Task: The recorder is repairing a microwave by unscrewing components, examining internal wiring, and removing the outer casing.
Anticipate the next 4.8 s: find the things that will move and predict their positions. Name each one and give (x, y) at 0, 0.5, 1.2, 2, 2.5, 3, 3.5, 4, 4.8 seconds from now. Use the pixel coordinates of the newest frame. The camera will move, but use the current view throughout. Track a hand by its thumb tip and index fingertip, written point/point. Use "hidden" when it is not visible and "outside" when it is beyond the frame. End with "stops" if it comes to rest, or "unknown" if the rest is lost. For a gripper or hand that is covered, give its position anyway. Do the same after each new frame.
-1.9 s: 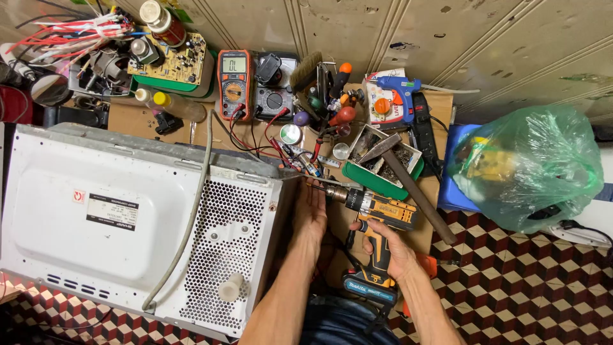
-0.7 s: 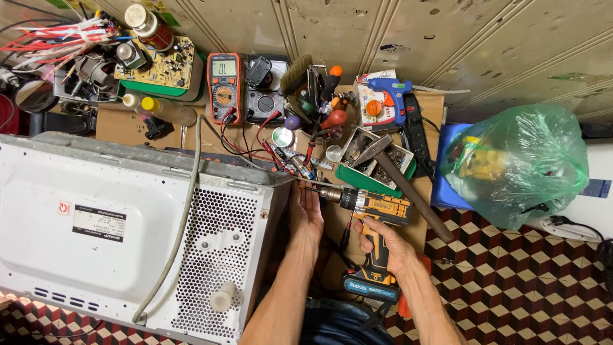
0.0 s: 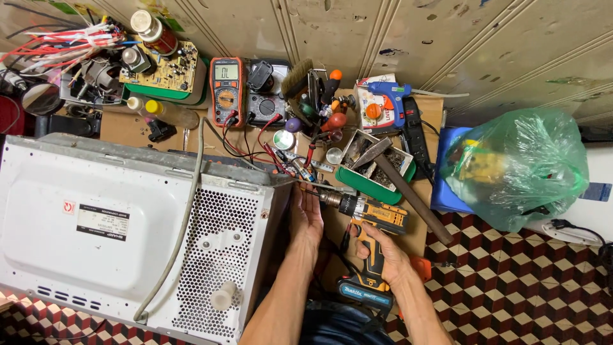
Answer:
orange and black cordless drill: (374, 223) (374, 223) (373, 229) (390, 251) (411, 267) (431, 320) outside (385, 269) (347, 259)
black test cable with red and black clip leads: hidden hidden hidden (331, 256) (331, 256) (345, 258) (341, 281) outside outside
left hand: (296, 189)/(300, 184) (295, 187)/(299, 183) (294, 188)/(300, 184) (310, 260)/(318, 270) (318, 264)/(326, 262) (362, 299)/(353, 289) (350, 312)/(350, 305) (317, 344)/(312, 329) outside
right hand: (365, 225)/(355, 223) (366, 224)/(358, 222) (366, 231)/(355, 229) (380, 255)/(379, 245) (399, 268)/(397, 256) (417, 322)/(415, 305) outside (374, 274)/(371, 264) (375, 279)/(355, 275)

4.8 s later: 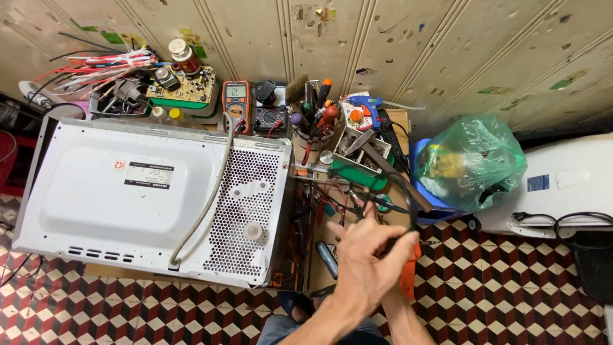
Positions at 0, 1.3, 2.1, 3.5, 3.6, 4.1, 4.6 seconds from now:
orange and black cordless drill: (356, 213) (371, 231) stops
black test cable with red and black clip leads: (402, 192) (408, 152) (351, 148) (196, 115) (189, 115) (212, 100) outside
left hand: (409, 239)/(402, 232) (320, 164)/(330, 146) (338, 101)/(347, 130) (192, 57)/(201, 35) (183, 54)/(192, 32) (216, 76)/(200, 22) outside/(44, 181)
right hand: (382, 215)/(366, 215) (411, 115)/(377, 130) (460, 169)/(391, 149) (226, 126)/(188, 71) (218, 126)/(177, 66) (240, 103)/(228, 96) outside

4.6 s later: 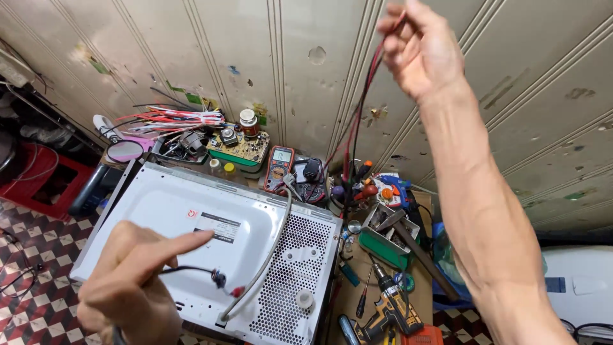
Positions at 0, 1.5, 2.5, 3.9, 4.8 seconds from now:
black test cable with red and black clip leads: (362, 105) outside outside outside outside
left hand: (117, 283)/(204, 226) outside outside outside (111, 234)/(124, 232)

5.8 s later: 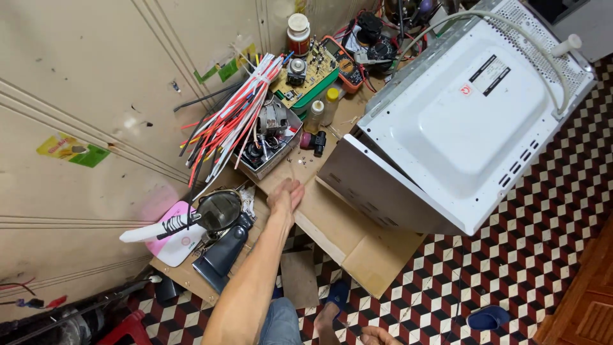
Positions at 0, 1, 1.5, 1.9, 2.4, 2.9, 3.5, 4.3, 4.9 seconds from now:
gray U-shaped microwave outer casing: (383, 192) (441, 160) (430, 155) (455, 135) (475, 126) (497, 111) (508, 102) (503, 104) (503, 105)
left hand: (289, 182)/(290, 180) (387, 161)/(349, 145) (342, 175)/(311, 161) unknown

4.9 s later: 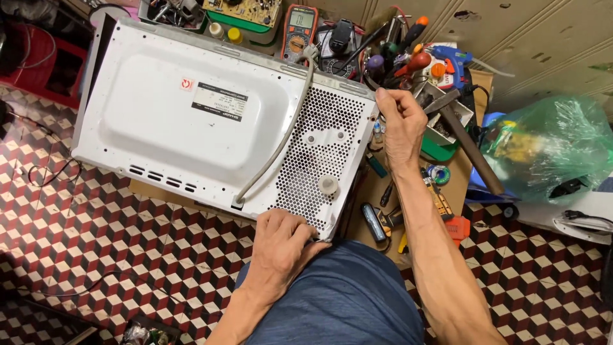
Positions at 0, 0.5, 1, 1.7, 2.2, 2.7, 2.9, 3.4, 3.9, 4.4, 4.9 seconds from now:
gray U-shaped microwave outer casing: (201, 205) (314, 213) (320, 206) (205, 219) (201, 222) (192, 237) (196, 235) (190, 234) (203, 238) (237, 248) (263, 253)
white microwave body: (218, 127) (218, 127) (218, 127) (218, 127) (218, 127) (218, 127) (218, 127) (218, 127) (218, 127) (228, 131) (235, 132)
left hand: (325, 246)/(311, 234) (325, 259)/(313, 246) (314, 254)/(303, 242) (304, 258)/(299, 244) (300, 269)/(294, 255) (284, 310)/(285, 283) (291, 299)/(292, 284) (301, 282)/(296, 288) (318, 262)/(320, 270) (335, 245)/(337, 241) (343, 241)/(342, 234)
right hand: (380, 94)/(377, 98) (333, 202)/(326, 202) (338, 191)/(332, 187) (388, 95)/(374, 117) (405, 96)/(394, 125) (409, 153)/(397, 181) (401, 157)/(390, 184) (385, 212)/(375, 201) (365, 252)/(360, 238) (371, 242)/(381, 221) (382, 238)/(382, 220)

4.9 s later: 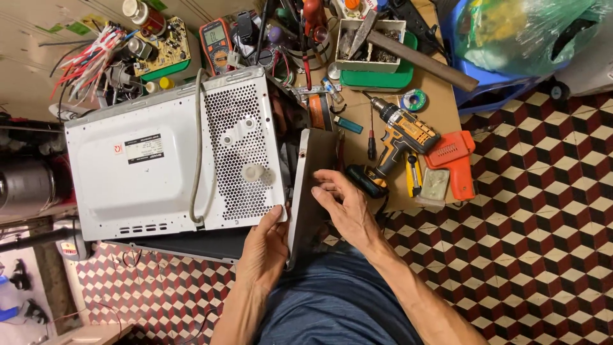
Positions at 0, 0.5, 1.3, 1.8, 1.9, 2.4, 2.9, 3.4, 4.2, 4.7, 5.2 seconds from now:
gray U-shaped microwave outer casing: (201, 249) (176, 262) (139, 277) (144, 272) (145, 273) (151, 268) (185, 245) (190, 250) (204, 329) outside outside
white microwave body: (172, 161) (164, 170) (144, 175) (143, 169) (143, 168) (142, 167) (137, 174) stops
left hand: (277, 210)/(283, 204) (254, 224)/(263, 220) (232, 230)/(241, 225) (238, 224)/(246, 221) (239, 224)/(247, 220) (243, 225)/(253, 217) (146, 284)/(160, 256) (91, 241)/(83, 231) outside outside outside
right hand: (316, 191)/(318, 174) (296, 195)/(295, 177) (251, 236)/(238, 220) (256, 238)/(252, 221) (252, 236)/(251, 220) (258, 233)/(262, 213) (262, 231)/(282, 187) (290, 218)/(298, 176) (328, 271)/(321, 230) (318, 329)/(293, 288) outside

